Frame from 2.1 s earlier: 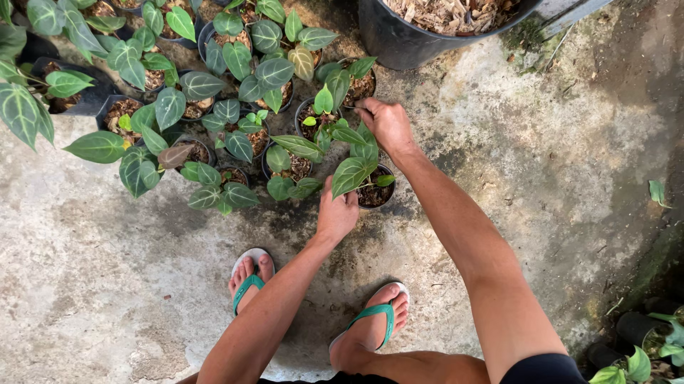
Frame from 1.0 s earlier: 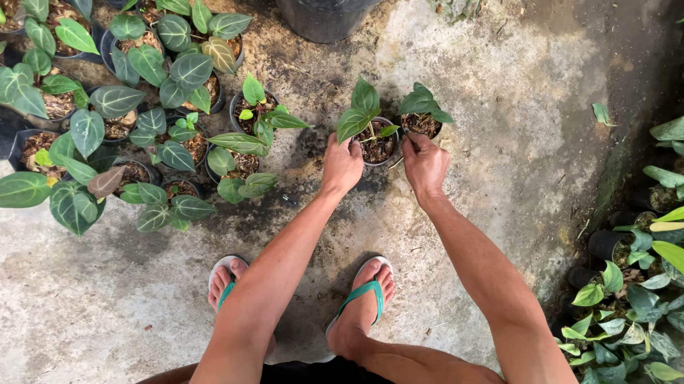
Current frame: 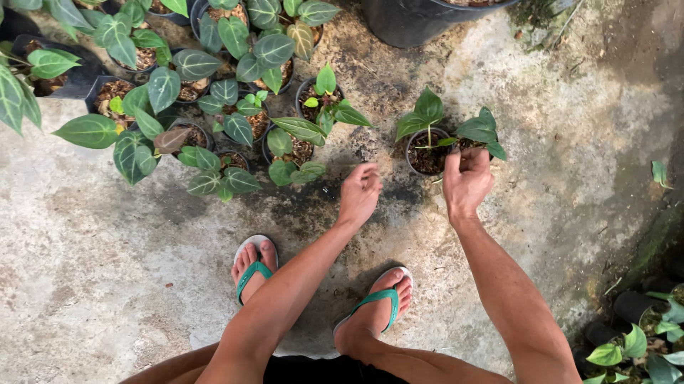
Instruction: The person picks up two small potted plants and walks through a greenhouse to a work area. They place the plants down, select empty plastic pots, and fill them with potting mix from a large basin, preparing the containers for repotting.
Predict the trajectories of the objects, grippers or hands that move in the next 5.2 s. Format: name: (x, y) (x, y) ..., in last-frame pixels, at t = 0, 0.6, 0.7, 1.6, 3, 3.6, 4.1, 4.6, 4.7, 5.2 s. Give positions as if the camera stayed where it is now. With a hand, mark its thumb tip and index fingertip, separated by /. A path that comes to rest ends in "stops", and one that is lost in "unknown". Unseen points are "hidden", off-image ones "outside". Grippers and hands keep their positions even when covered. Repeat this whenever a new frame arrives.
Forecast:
small potted plant with a tiny yellow leaf: (321, 100) (321, 100) (322, 99) (337, 96) (333, 116) (331, 114) (324, 113) stops
left hand: (377, 174)/(378, 165) (332, 187)/(335, 181) (328, 188)/(331, 182) (324, 187)/(327, 181) (297, 132)/(297, 128) (295, 125)/(300, 121) (296, 127)/(300, 126) (297, 131)/(301, 129) stops
right hand: (459, 152)/(460, 157) (357, 94)/(345, 96) (349, 83)/(343, 97) (359, 105)/(358, 98) (350, 137)/(350, 129) (351, 129)/(347, 122) (347, 127)/(340, 121) (368, 162)/(363, 156) (396, 173)/(391, 169) (448, 164)/(465, 155)

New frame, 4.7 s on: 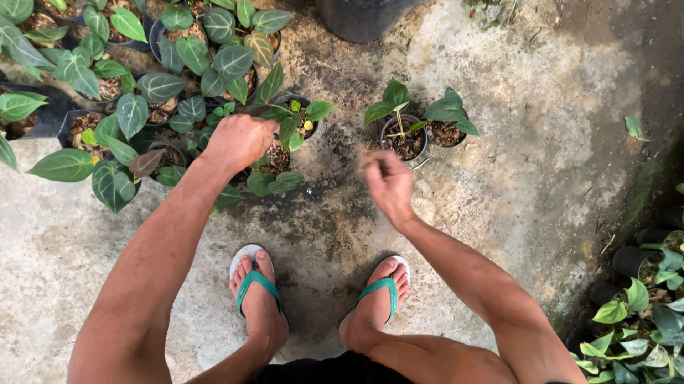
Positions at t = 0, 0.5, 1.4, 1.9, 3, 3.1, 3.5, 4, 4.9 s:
potted plant with large green leaves in a gray-rimmed pot: (404, 134) (404, 134) (432, 163) outside hidden hidden hidden hidden hidden
small potted plant with dark green leaves: (447, 127) (447, 127) (477, 142) outside hidden hidden hidden hidden hidden
small potted plant with a tiny yellow leaf: (293, 116) (294, 119) (338, 104) outside hidden hidden hidden hidden hidden
small potted plant with rounded green leaves: (273, 161) (273, 162) (302, 161) (517, 251) hidden hidden hidden hidden hidden
left hand: (267, 137)/(270, 136) (271, 140)/(274, 135) (302, 123)/(310, 126) outside unknown
right hand: (371, 163)/(366, 160) (421, 148)/(437, 136) (459, 163)/(463, 157) outside unknown

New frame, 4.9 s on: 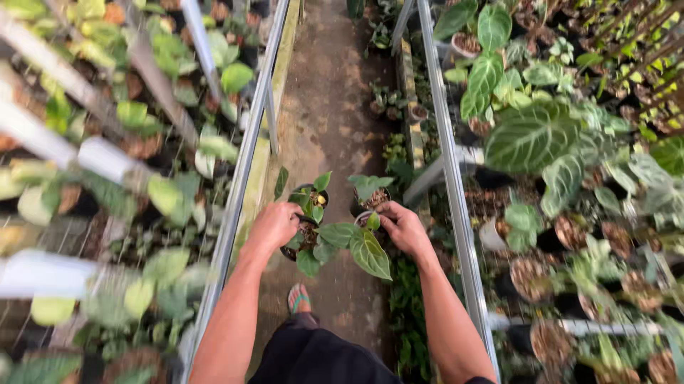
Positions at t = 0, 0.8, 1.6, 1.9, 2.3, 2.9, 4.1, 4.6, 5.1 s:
potted plant with large green leaves in a gray-rimmed pot: (368, 234) (377, 1) outside outside outside outside outside outside outside
small potted plant with dark green leaves: (371, 198) outside outside outside outside outside outside outside outside
small potted plant with a tiny yellow leaf: (309, 199) outside outside outside outside outside outside outside outside
small potted plant with rounded green leaves: (302, 241) (340, 1) outside outside outside outside outside outside outside
left hand: (294, 220)/(301, 213) outside outside outside outside outside outside outside outside
right hand: (379, 219)/(378, 212) outside outside outside outside outside outside outside outside

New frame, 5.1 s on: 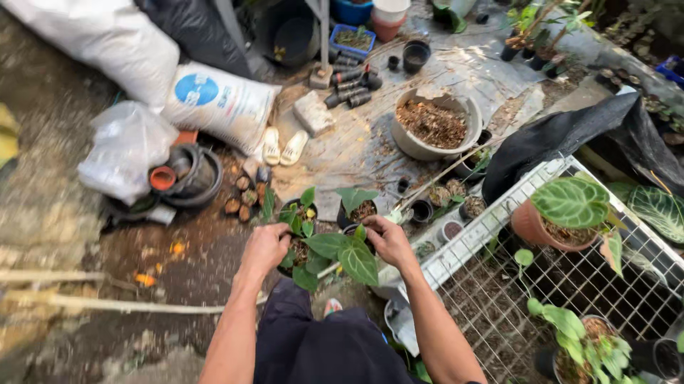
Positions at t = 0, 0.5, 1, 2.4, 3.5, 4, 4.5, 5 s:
potted plant with large green leaves in a gray-rimmed pot: (357, 243) (348, 128) (386, 43) outside outside outside outside (439, 15)
small potted plant with dark green leaves: (358, 210) (363, 109) (397, 31) outside outside outside outside (427, 16)
small potted plant with a tiny yellow leaf: (299, 214) (315, 104) (356, 33) outside outside outside (432, 11) (417, 26)
small potted plant with rounded green leaves: (298, 255) (305, 129) (346, 52) outside outside outside (444, 15) (427, 33)
left hand: (288, 234)/(290, 224) (300, 116)/(303, 114) (345, 38)/(348, 37) outside outside outside (437, 15)/(437, 16) (422, 32)/(421, 31)
right hand: (365, 231)/(363, 223) (364, 137)/(365, 133) (394, 60)/(395, 58) outside outside outside (445, 1)/(442, 1) (431, 22)/(428, 22)

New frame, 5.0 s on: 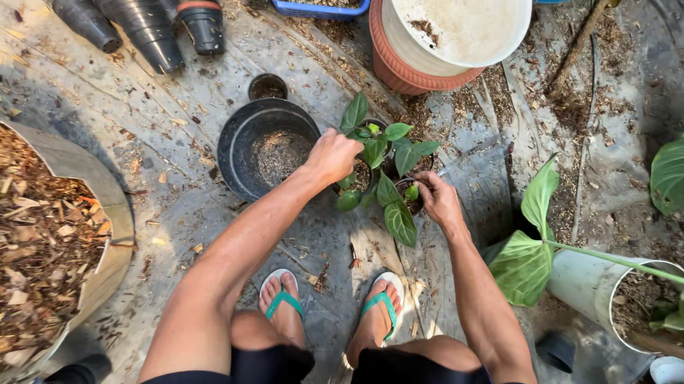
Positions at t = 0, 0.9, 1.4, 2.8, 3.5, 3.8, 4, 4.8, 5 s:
potted plant with large green leaves in a gray-rimmed pot: (405, 199) (415, 201) (411, 204) (407, 215) stops
small potted plant with dark green leaves: (414, 162) (426, 165) (421, 172) (429, 170) stops
small potted plant with a tiny yellow leaf: (373, 139) (398, 138) (390, 149) (387, 156) (381, 152) stops
small potted plant with rounded green leaves: (354, 178) (371, 171) (372, 185) (377, 194) stops
wide black plastic pot: (270, 150) (270, 150) (270, 150) (270, 150) (278, 157) (236, 149) (166, 121) (129, 109) (129, 109)
left hand: (349, 158)/(353, 155) (370, 154)/(380, 147) (369, 173)/(377, 163) (365, 170)/(370, 164) (234, 153)/(226, 134) (178, 141)/(179, 130) (112, 141)/(106, 130) (218, 68)/(214, 44) (261, 69)/(263, 48)
right hand: (418, 185)/(417, 176) (428, 190)/(428, 181) (418, 194)/(418, 188) (441, 195)/(448, 186) (362, 142)/(374, 153) (301, 122)/(305, 119) (291, 98)/(300, 100) outside outside

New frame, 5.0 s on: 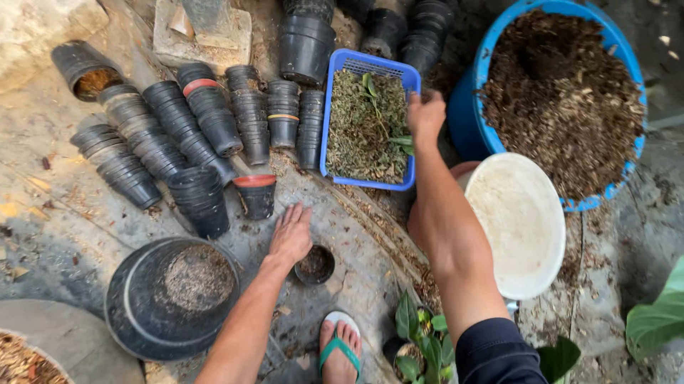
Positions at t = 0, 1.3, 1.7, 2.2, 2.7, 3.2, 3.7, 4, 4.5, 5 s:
stack of black plastic pots: (427, 35) (431, 20) (433, 23) (445, 11) outside (298, 209) outside outside outside (279, 381)
left hand: (304, 230)/(307, 207) (302, 230)/(305, 207) (302, 230)/(304, 207) (301, 229)/(303, 206) (307, 229)/(306, 205) (227, 337)/(122, 253) outside outside (272, 366)/(271, 342) outside/(242, 358)
right hand: (415, 94)/(425, 94) (405, 63)/(452, 39) (410, 61)/(449, 44) (415, 59)/(458, 34) (399, 30)/(463, 4) (294, 273)/(342, 265) outside outside outside outside/(264, 364)

